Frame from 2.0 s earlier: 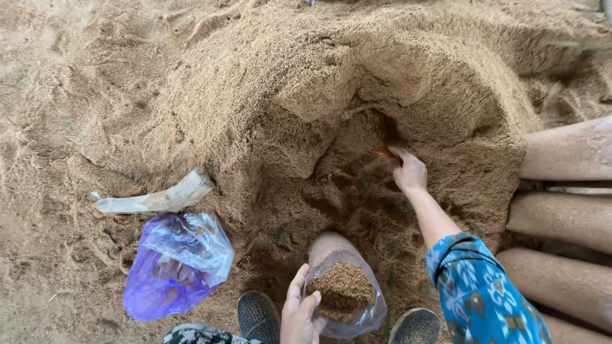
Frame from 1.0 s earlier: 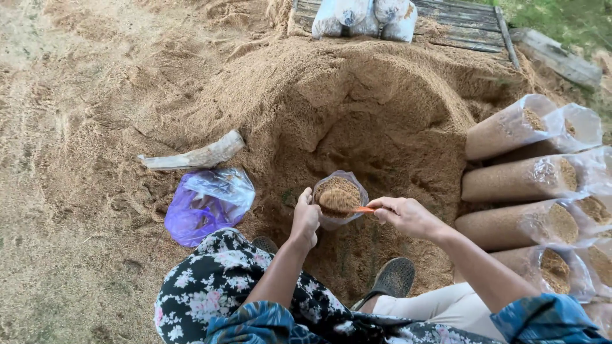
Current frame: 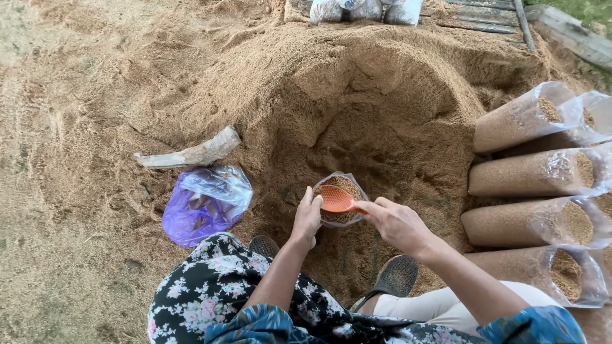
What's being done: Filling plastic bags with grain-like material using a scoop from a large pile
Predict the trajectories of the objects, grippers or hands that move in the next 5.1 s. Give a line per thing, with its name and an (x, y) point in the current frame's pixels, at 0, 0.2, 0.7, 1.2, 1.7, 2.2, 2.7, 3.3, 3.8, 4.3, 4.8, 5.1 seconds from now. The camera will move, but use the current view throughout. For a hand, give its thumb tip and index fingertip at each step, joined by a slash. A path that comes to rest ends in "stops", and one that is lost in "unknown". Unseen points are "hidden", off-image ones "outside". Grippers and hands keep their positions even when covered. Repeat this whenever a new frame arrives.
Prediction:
orange plastic scoop: (344, 202) (351, 196) (346, 199) (339, 197) (339, 199) (336, 173) (346, 170) (352, 195) (340, 197) (345, 209) (357, 80) (321, 53)
left hand: (318, 198)/(309, 188) (317, 190)/(313, 179) (318, 192)/(314, 182) (312, 201)/(312, 209) (318, 201)/(317, 210) (324, 214)/(323, 219) (321, 198)/(316, 204) (315, 206)/(314, 212) (313, 203)/(314, 211) (316, 202)/(316, 210) (323, 206)/(323, 213) (320, 212)/(319, 218)
right hand: (365, 214)/(355, 201) (377, 216)/(365, 198) (375, 217)/(360, 205) (368, 211)/(348, 199) (373, 216)/(346, 203) (347, 196)/(353, 179) (358, 199)/(363, 187) (374, 196)/(371, 191) (361, 207)/(353, 201) (364, 215)/(356, 209) (387, 79)/(369, 75) (343, 53)/(330, 53)

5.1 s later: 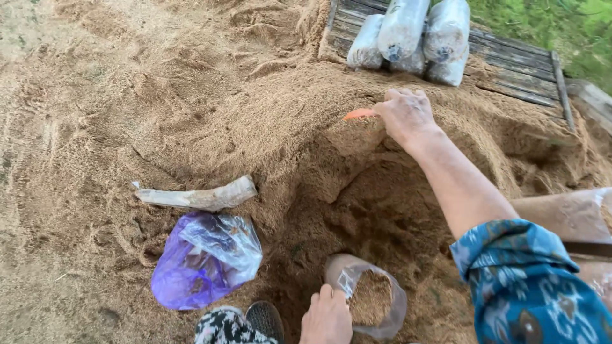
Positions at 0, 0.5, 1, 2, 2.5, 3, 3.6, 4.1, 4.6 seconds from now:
clear plastic bag filled with grain: (365, 294) (364, 290) (355, 293) (471, 312) outside outside outside outside outside
left hand: (344, 303)/(340, 306) (347, 317)/(342, 314) (330, 295)/(322, 297) (439, 288)/(420, 301) outside outside outside outside outside
right hand: (391, 121)/(376, 117) (360, 130)/(359, 125) (373, 251)/(385, 231) (510, 327)/(493, 340) outside outside outside outside outside

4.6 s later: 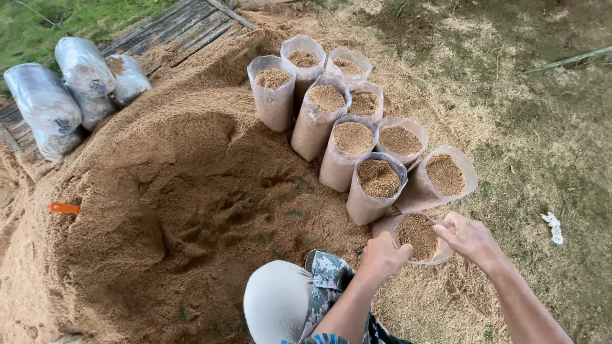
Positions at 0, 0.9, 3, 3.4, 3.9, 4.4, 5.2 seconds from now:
empty clear plastic bag: outside outside outside outside outside (130, 255) (194, 222)
left hand: (411, 250)/(403, 261) (406, 252)/(396, 257) outside outside outside (136, 273)/(146, 272) (82, 342)/(44, 336)
right hand: (434, 230)/(445, 237) (439, 227)/(448, 235) (265, 161)/(256, 157) (272, 170)/(266, 166) (270, 177)/(262, 173) (186, 277)/(151, 217) (207, 186)/(194, 187)

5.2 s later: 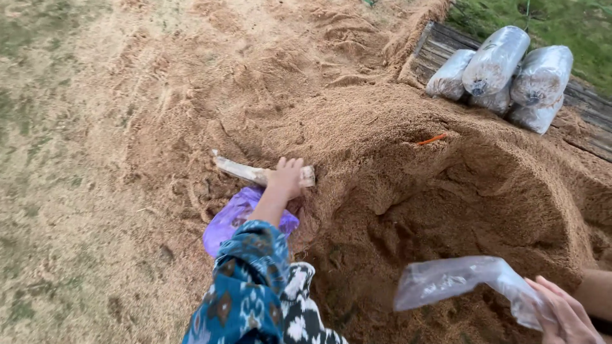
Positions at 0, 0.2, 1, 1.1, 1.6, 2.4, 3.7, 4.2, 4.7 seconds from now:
empty clear plastic bag: (473, 282) (482, 298) (465, 289) (465, 288) (493, 290) (514, 287) (504, 277) (478, 250) (455, 262)
plastic-wrapped wooden stick: (260, 175) (262, 172) (243, 195) (245, 198) (262, 217) (262, 217) (232, 208) (237, 214) (237, 214)
left hand: (303, 192)/(301, 161) (300, 191)/(304, 159) (263, 232)/(272, 217) (263, 232)/(276, 217) (342, 216)/(350, 176) (267, 204)/(284, 180) (245, 245)/(251, 239) (416, 277)/(410, 200) (405, 235)/(404, 228)
right hand: (542, 300)/(531, 282) (545, 332)/(539, 291) (526, 303)/(519, 279) (531, 299)/(522, 280) (564, 311)/(581, 279) (590, 336)/(607, 310) (575, 305)/(573, 284) (547, 293)/(540, 276) (525, 307)/(524, 289)

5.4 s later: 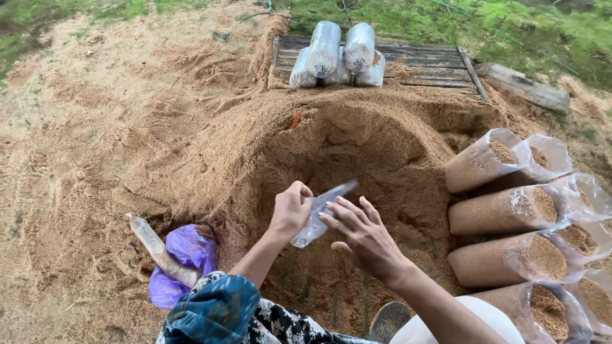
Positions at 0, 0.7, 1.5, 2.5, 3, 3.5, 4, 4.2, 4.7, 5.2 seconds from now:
empty clear plastic bag: (319, 215) (349, 201) (341, 207) (352, 194) (357, 198) (382, 232) (373, 240) (382, 232) (378, 252) (360, 232)
left hand: (308, 199)/(312, 199) (284, 202)/(277, 187) (264, 200)/(271, 201) (274, 197)/(272, 172) (271, 187)/(273, 171) (293, 197)/(301, 163) (299, 182)/(301, 160) (291, 166)/(299, 163) (306, 197)/(314, 192) (292, 211)/(298, 210)
right hand: (331, 247)/(322, 215) (387, 193)/(384, 195) (408, 195)/(392, 184) (420, 203)/(406, 177) (439, 201)/(393, 198) (356, 221)/(333, 215) (373, 218)/(351, 204) (374, 208)/(357, 192) (374, 204)/(361, 186) (377, 212)/(362, 211)

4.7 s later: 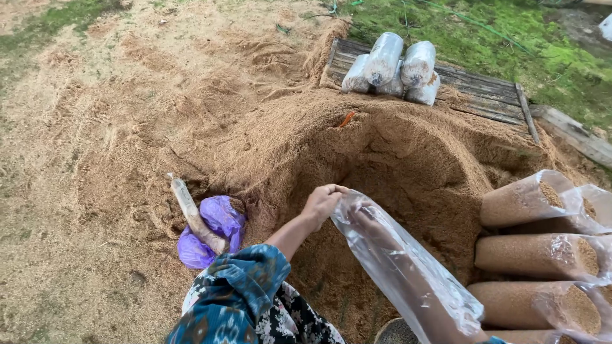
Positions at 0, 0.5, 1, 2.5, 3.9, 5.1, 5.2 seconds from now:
orange plastic scoop: (347, 118) (347, 118) (347, 118) (347, 118) (370, 132) (397, 198) (388, 189)
empty clear plastic bag: (405, 265) (390, 241) (378, 219) (355, 233) (291, 224) (340, 245) (339, 249)
left hand: (342, 196)/(350, 194) (324, 207)/(328, 208) (322, 217)/(305, 212) (323, 246)/(334, 217) (323, 238)/(329, 219) (342, 225)/(336, 203) (341, 230)/(336, 211)
right hand: (415, 216)/(403, 197) (422, 223)/(401, 220) (401, 233)/(392, 228) (362, 136)/(346, 118) (384, 147)/(380, 143) (404, 229)/(399, 203) (389, 221)/(379, 206)

